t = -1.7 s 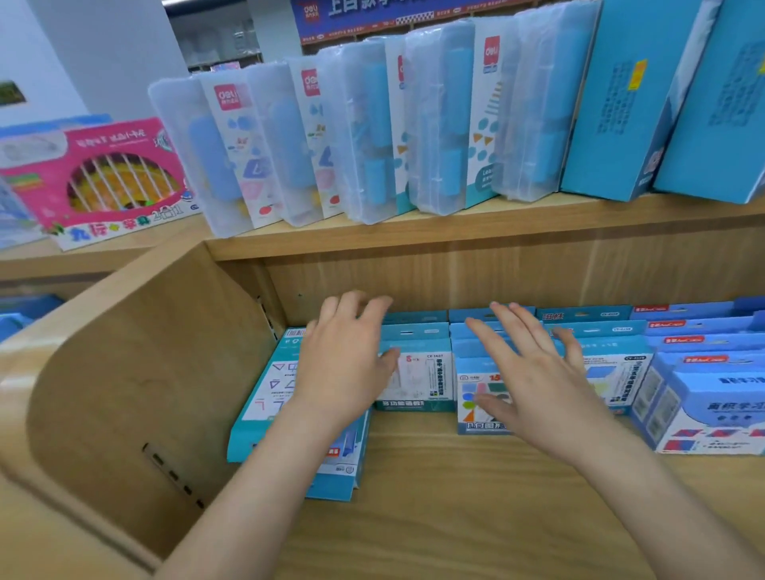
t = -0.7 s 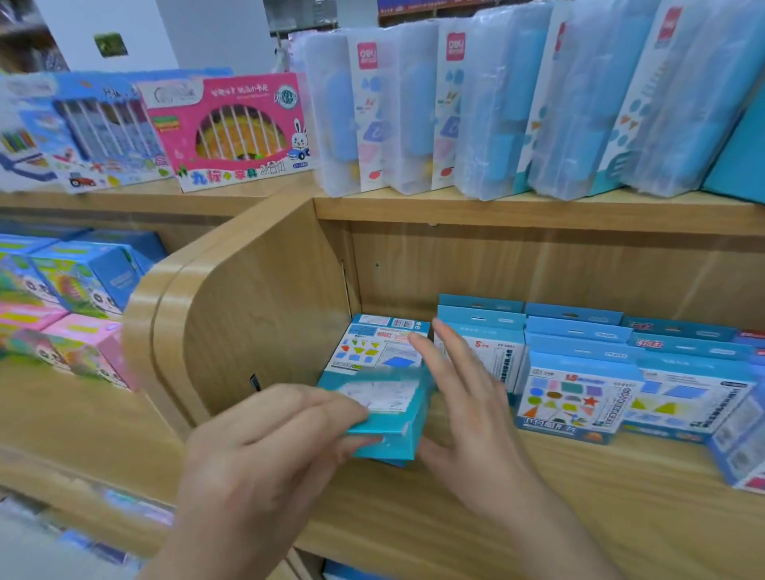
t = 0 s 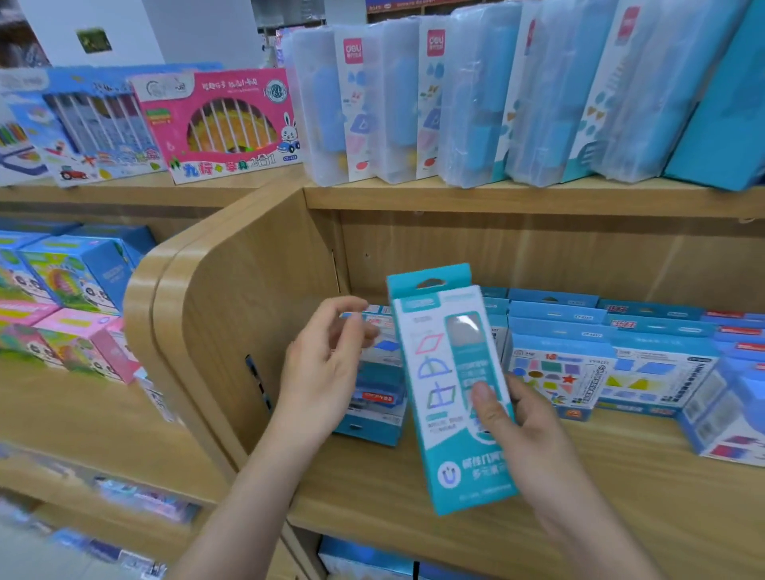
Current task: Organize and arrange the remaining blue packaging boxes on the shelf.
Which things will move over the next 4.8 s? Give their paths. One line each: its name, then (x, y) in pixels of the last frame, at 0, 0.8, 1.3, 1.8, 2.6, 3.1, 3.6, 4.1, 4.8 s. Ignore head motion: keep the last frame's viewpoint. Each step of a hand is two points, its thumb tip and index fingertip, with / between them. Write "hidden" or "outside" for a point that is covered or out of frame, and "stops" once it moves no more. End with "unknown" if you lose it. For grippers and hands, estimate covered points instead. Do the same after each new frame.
tall teal box with window: (451, 389) (610, 472) outside outside outside outside outside outside hidden
left hand: (362, 312)/(374, 307) (605, 512)/(581, 467) outside outside outside outside outside outside (538, 453)/(548, 431)
right hand: (474, 386)/(459, 382) (637, 481)/(608, 467) outside outside outside outside outside outside (669, 496)/(701, 446)

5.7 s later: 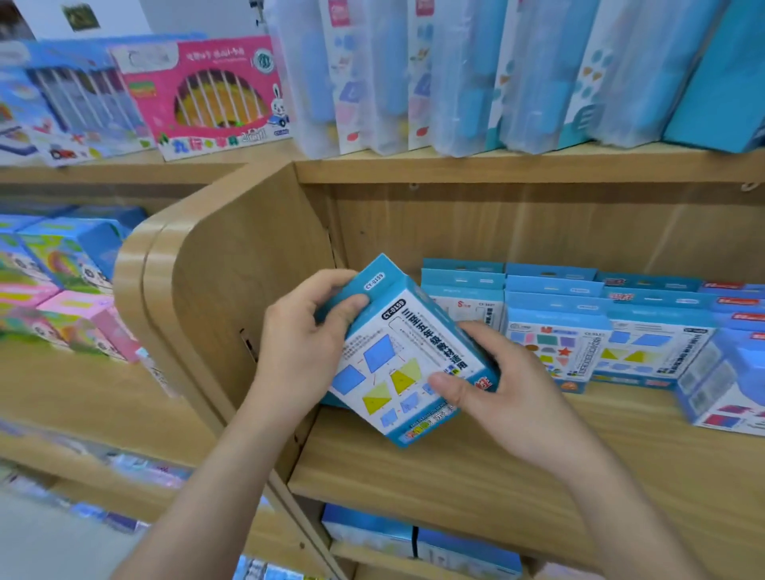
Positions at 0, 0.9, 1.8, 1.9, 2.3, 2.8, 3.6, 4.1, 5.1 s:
teal box with blue and yellow shapes: (400, 356) (502, 380) (667, 395) (651, 409) (634, 427) (639, 435) (668, 384) (639, 363) (654, 359)
periwinkle and white box with red shapes: hidden (375, 322) (495, 423) (497, 421) (485, 405) (472, 412) (481, 413) (478, 409) (510, 455)
left hand: (362, 292)/(370, 283) (336, 288)/(339, 284) (497, 386)/(505, 375) (507, 377)/(508, 359) (471, 404)/(467, 330) (455, 426)/(452, 388) (479, 419)/(484, 343) (476, 428)/(488, 350) (496, 451)/(488, 425)
right hand: (427, 377)/(430, 337) (556, 395)/(529, 367) (707, 436)/(710, 403) (693, 450)/(710, 428) (662, 467)/(675, 448) (643, 481)/(703, 431) (688, 382)/(700, 323) (664, 370)/(668, 297) (568, 446)/(555, 428)

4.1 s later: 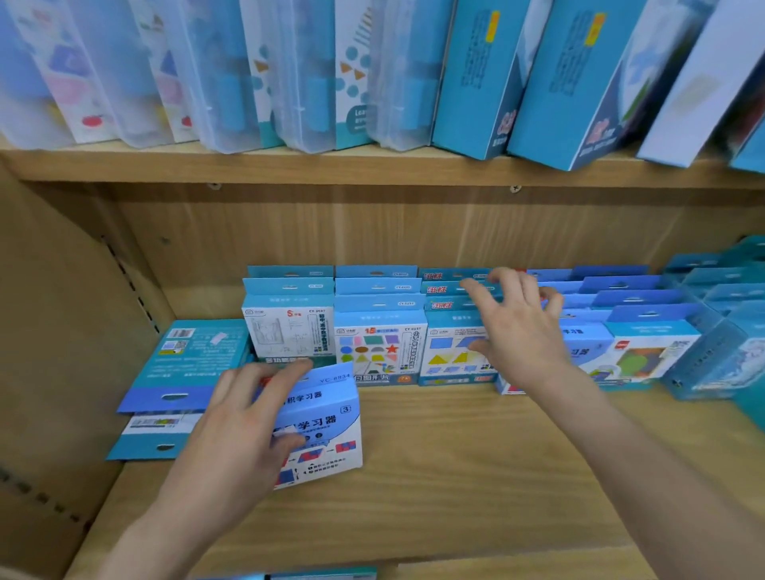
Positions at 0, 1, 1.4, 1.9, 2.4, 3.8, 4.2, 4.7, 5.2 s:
periwinkle and white box with red shapes: (313, 425) (352, 460) (480, 451) (516, 393) (533, 367) (542, 374) stops
second teal box with blue and yellow shapes: (155, 434) (155, 434) (155, 434) (155, 434) (155, 434) (155, 434) (193, 430) (275, 418) (309, 429)
left hand: (302, 449)/(306, 364) (317, 472)/(313, 444) (463, 498)/(447, 450) (504, 421)/(512, 385) (530, 397)/(527, 368) (241, 454)/(250, 435) (160, 486)/(195, 457) (163, 436)/(148, 392) (227, 456)/(230, 423)
right hand: (474, 353)/(471, 288) (392, 446)/(380, 431) (522, 457)/(516, 436) (610, 450)/(612, 412) (618, 426)/(621, 374) (375, 432)/(361, 419) (254, 494)/(243, 400) (276, 410)/(282, 386) (310, 409)/(325, 372)

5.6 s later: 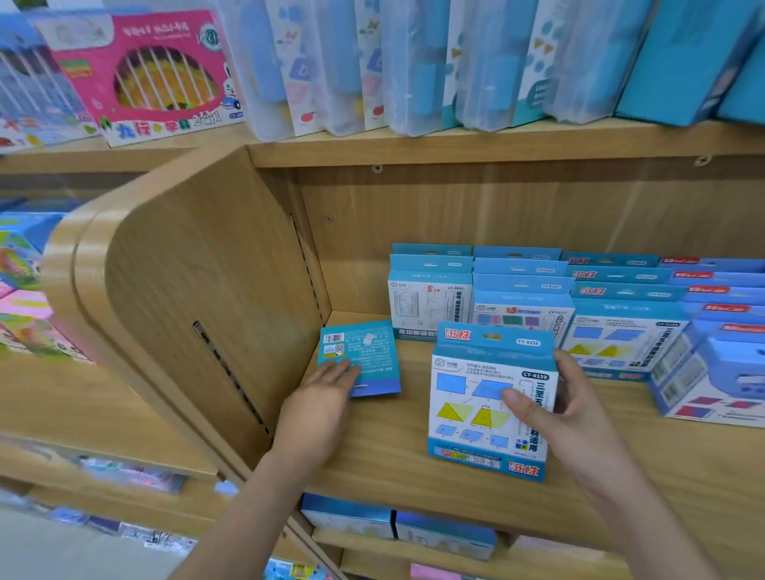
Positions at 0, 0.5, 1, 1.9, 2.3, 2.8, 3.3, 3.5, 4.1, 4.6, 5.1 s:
second teal box with blue and yellow shapes: (491, 402) (475, 422) (481, 426) (568, 443) (715, 464) outside outside (703, 343) (640, 360) (633, 355) (640, 358)
blue box with green circle picture: (360, 356) (344, 398) (342, 409) (371, 404) (535, 395) (624, 398) (582, 423) (545, 424) (556, 423) (556, 400) (639, 400)
left hand: (344, 390)/(359, 355) (314, 351)/(320, 351) (318, 388)/(308, 372) (355, 424)/(341, 395) (492, 422)/(492, 396) (566, 408)/(562, 383) (513, 428)/(512, 390) (476, 434)/(475, 397) (481, 433)/(486, 401) (481, 420)/(473, 377) (576, 382)/(594, 319)
right hand: (504, 390)/(519, 357) (494, 433)/(485, 373) (488, 434)/(492, 377) (576, 454)/(592, 397) (728, 482)/outside outside outside (730, 346)/(755, 272) (650, 363)/(653, 314) (657, 360)/(675, 277) outside

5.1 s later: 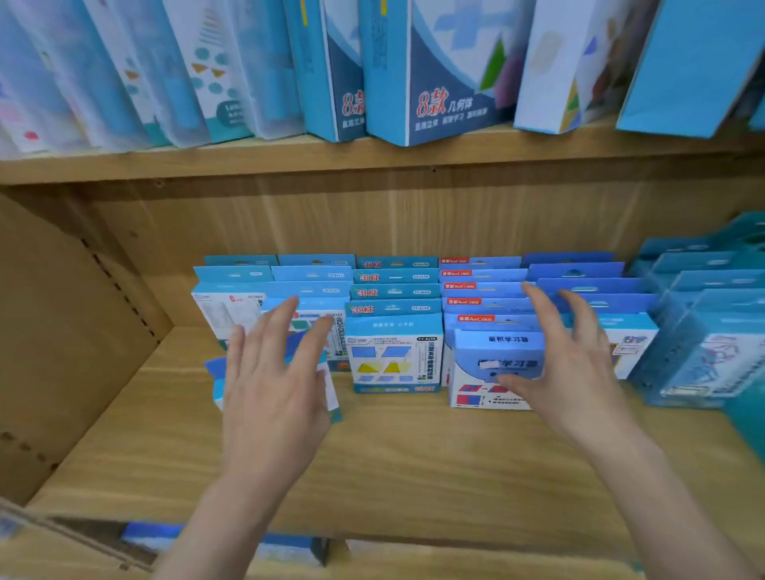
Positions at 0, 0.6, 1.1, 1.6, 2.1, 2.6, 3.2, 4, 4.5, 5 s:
blue box with green circle picture: (275, 385) (275, 385) (275, 385) (266, 396) (281, 421) (591, 427) (616, 366) (591, 366) stops
left hand: (312, 380)/(318, 319) (372, 342)/(393, 281) (267, 363)/(260, 315) (258, 407)/(244, 375) (246, 406)/(253, 385) (535, 433)/(528, 342) (562, 383)/(580, 317) (487, 387)/(514, 295) (475, 389)/(486, 300) (438, 389)/(433, 320)
right hand: (498, 374)/(527, 282) (496, 369)/(511, 301) (450, 378)/(462, 310) (410, 386)/(393, 341) (334, 423)/(338, 370) (607, 422)/(623, 371) (629, 384)/(648, 342) (603, 357)/(665, 281) (573, 388)/(576, 311) (571, 381)/(576, 307)

